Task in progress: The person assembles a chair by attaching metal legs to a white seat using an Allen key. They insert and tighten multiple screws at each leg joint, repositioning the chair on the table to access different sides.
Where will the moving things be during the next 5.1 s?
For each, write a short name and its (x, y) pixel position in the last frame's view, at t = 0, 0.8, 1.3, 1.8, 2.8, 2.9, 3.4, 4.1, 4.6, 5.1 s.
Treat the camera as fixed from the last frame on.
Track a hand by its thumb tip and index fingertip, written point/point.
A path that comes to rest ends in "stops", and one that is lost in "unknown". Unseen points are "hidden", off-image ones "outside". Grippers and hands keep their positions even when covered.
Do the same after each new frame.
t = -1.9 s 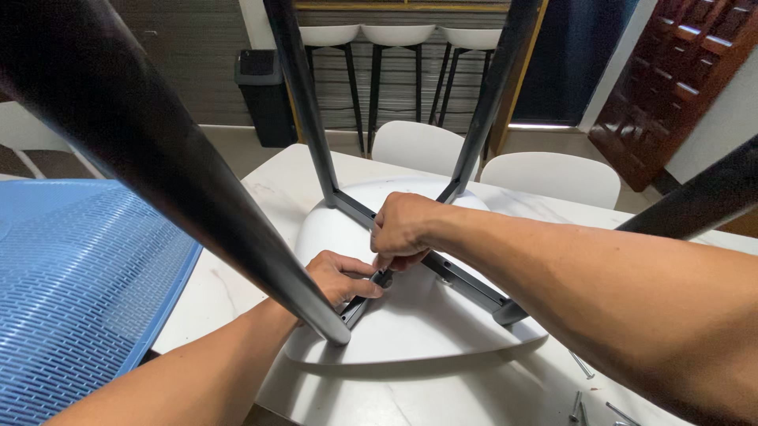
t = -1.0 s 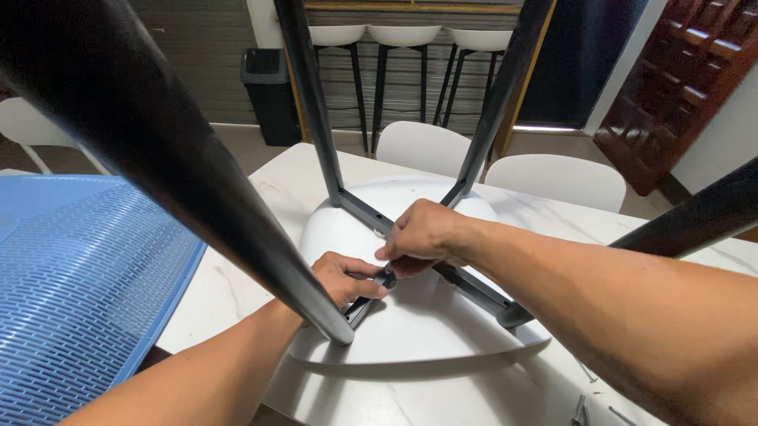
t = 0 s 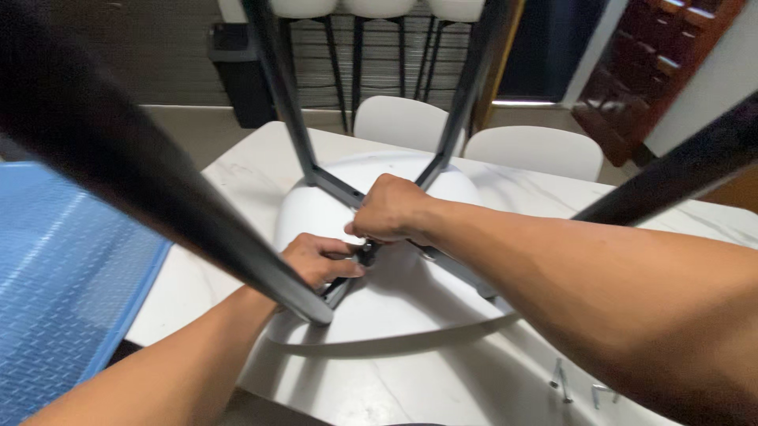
Allen key: (366, 241) (364, 247) (370, 237) (369, 233) (368, 225) (365, 232) hidden hidden (363, 236) (360, 239)
left hand: (354, 275)/(354, 267) (341, 273)/(343, 272) (314, 296)/(318, 285) (331, 320)/(325, 292) (329, 319)/(323, 293) (329, 320)/(325, 298) (332, 319)/(327, 290) stops
right hand: (351, 233)/(378, 240) (364, 240)/(361, 233) (364, 223)/(380, 235) (365, 231)/(385, 235) (388, 216)/(367, 209) (367, 227)/(378, 214) (359, 231)/(373, 250) (365, 229)/(388, 241) (380, 202)/(382, 219) (354, 243)/(379, 232)

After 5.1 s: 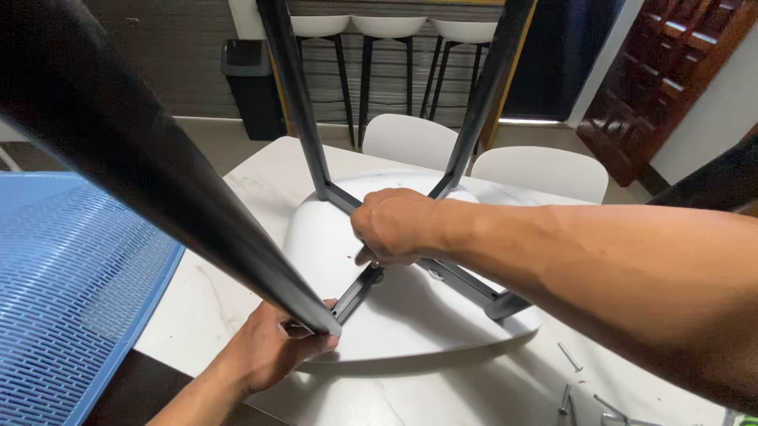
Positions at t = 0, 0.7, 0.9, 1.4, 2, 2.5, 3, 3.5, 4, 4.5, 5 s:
Allen key: (372, 258) (374, 258) (375, 258) (377, 258) hidden hidden hidden hidden hidden (367, 253) outside
left hand: (341, 340)/(334, 307) (340, 336)/(334, 304) (342, 334)/(329, 310) (341, 337)/(331, 306) (340, 333)/(334, 311) (338, 338)/(332, 318) (337, 336)/(333, 309) (338, 338)/(326, 342) (337, 341)/(333, 320) (323, 339)/(316, 341) outside
right hand: (366, 263)/(391, 251) (370, 257)/(391, 241) (384, 251)/(398, 250) (411, 222)/(379, 210) (364, 269)/(385, 252) (365, 272)/(386, 258) (372, 229)/(367, 254) (368, 258)/(392, 250) (363, 252)/(383, 268) (372, 227)/(371, 263) outside

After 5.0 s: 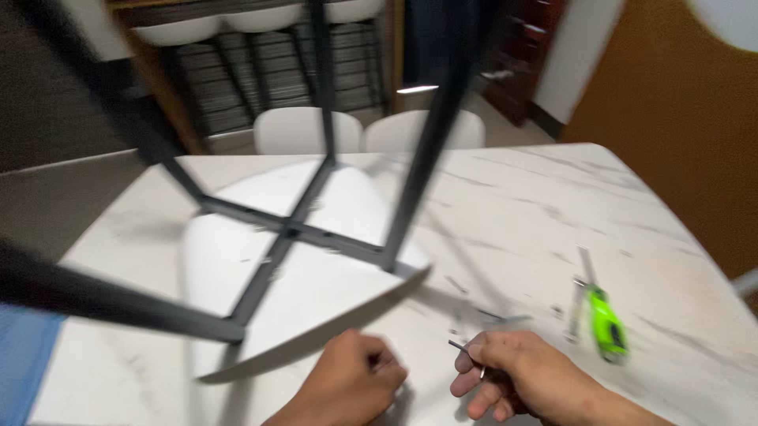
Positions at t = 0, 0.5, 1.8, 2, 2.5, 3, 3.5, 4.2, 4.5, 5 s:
white chair with black metal legs: (291, 243) (291, 243) (291, 243) (291, 243) (276, 223) (278, 225) (280, 228) (279, 229) (286, 228) (288, 228)
Allen key: (467, 353) (576, 371) (389, 207) (353, 216) hidden hidden hidden hidden hidden hidden
silver screw: (457, 286) hidden (288, 210) (292, 244) (303, 339) hidden hidden hidden hidden hidden
left hand: (393, 374)/(385, 382) (449, 287)/(451, 281) (292, 217)/(293, 219) (298, 239)/(298, 241) (294, 305)/(312, 306) (268, 318)/(307, 332) (248, 320)/(284, 333) (286, 304)/(293, 328) (324, 290)/(330, 308) (325, 297)/(328, 317)
right hand: (471, 341)/(459, 368) (586, 367)/(563, 386) (398, 202)/(393, 210) (356, 212)/(354, 216) (336, 251)/(339, 229) (336, 246)/(327, 232) (335, 255)/(334, 244) (337, 265)/(346, 230) (347, 256)/(340, 233) (348, 259)/(341, 237)

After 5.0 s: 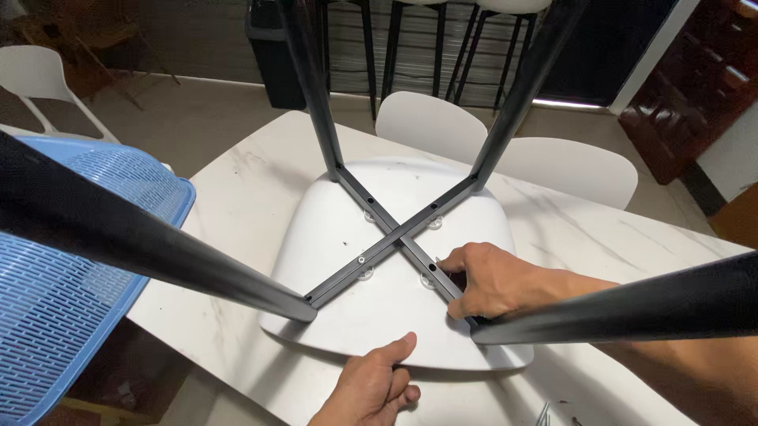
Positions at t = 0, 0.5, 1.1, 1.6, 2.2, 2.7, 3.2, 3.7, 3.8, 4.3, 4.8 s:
white chair with black metal legs: (397, 246) (399, 248) (402, 246) (402, 250) (403, 252) (415, 245) stops
Allen key: hidden (453, 274) (532, 358) hidden hidden hidden hidden hidden hidden hidden hidden
left hand: (409, 334)/(403, 353) (318, 332)/(316, 359) (372, 267)/(360, 239) (378, 275)/(359, 266) (369, 275)/(363, 266) (401, 230)/(380, 243) (409, 210)/(377, 211) (401, 202)/(392, 219) (401, 204)/(392, 219) (400, 212)/(402, 221) (405, 207)/(403, 222)
right hand: (454, 315)/(448, 281) (447, 307)/(457, 269) (534, 366)/(532, 369) (500, 378)/(521, 362) (510, 399)/(525, 380) (559, 321)/(557, 326) (477, 191)/(495, 221) (448, 203)/(456, 221) (450, 202)/(457, 218) stops

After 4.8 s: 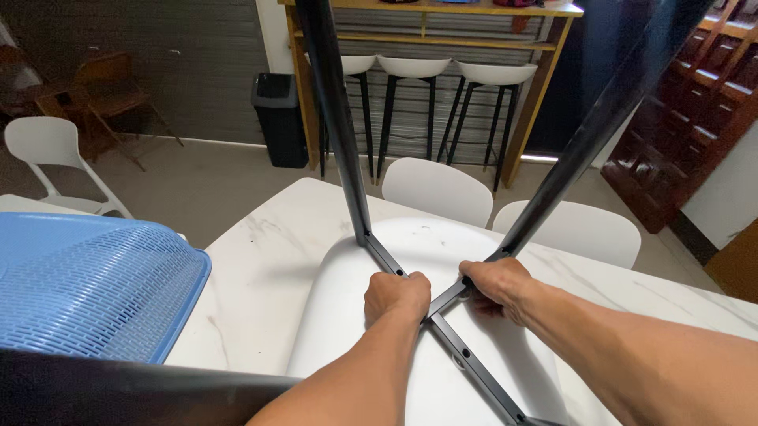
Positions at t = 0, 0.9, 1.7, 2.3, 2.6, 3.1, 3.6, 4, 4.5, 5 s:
left hand: (415, 281)/(413, 296) (414, 284)/(411, 300) (417, 264)/(419, 248) (460, 368)/(456, 337) (471, 385)/(457, 358) (460, 304)/(439, 310) (462, 301)/(447, 309) (462, 304)/(446, 308) (446, 265)/(453, 269) (454, 276)/(463, 253)
right hand: (462, 269)/(468, 287) (468, 265)/(478, 293) (466, 271)/(473, 289) (469, 269)/(477, 298) (525, 277)/(528, 302) (536, 334)/(558, 339) (531, 335)/(550, 343) (517, 340)/(540, 363) (518, 270)/(523, 276) (486, 278)/(477, 282)

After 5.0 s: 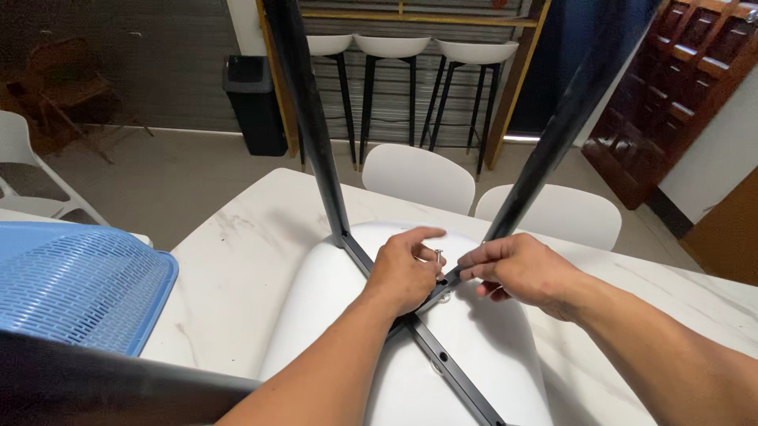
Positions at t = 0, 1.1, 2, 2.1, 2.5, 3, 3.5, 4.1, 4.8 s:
Allen key: hidden (466, 268) (472, 258) (473, 262) (479, 266) (478, 276) (471, 275) (449, 267) (446, 267)
silver screw: (439, 262) (444, 273) (442, 270) (442, 274) stops
left hand: (435, 265)/(445, 241) (443, 278)/(446, 268) (439, 274)/(442, 264) (439, 277)/(443, 268) (438, 280)/(440, 275) (437, 282)/(440, 283) (440, 282)/(442, 281) (443, 281)/(434, 264) (439, 281)/(440, 258)
right hand: (467, 266)/(459, 270) (474, 271)/(473, 272) (478, 264)/(479, 261) (483, 262)/(483, 262) (491, 265)/(494, 271) (486, 269)/(487, 272) (478, 268)/(480, 268) (457, 261)/(456, 261) (463, 275)/(442, 265)

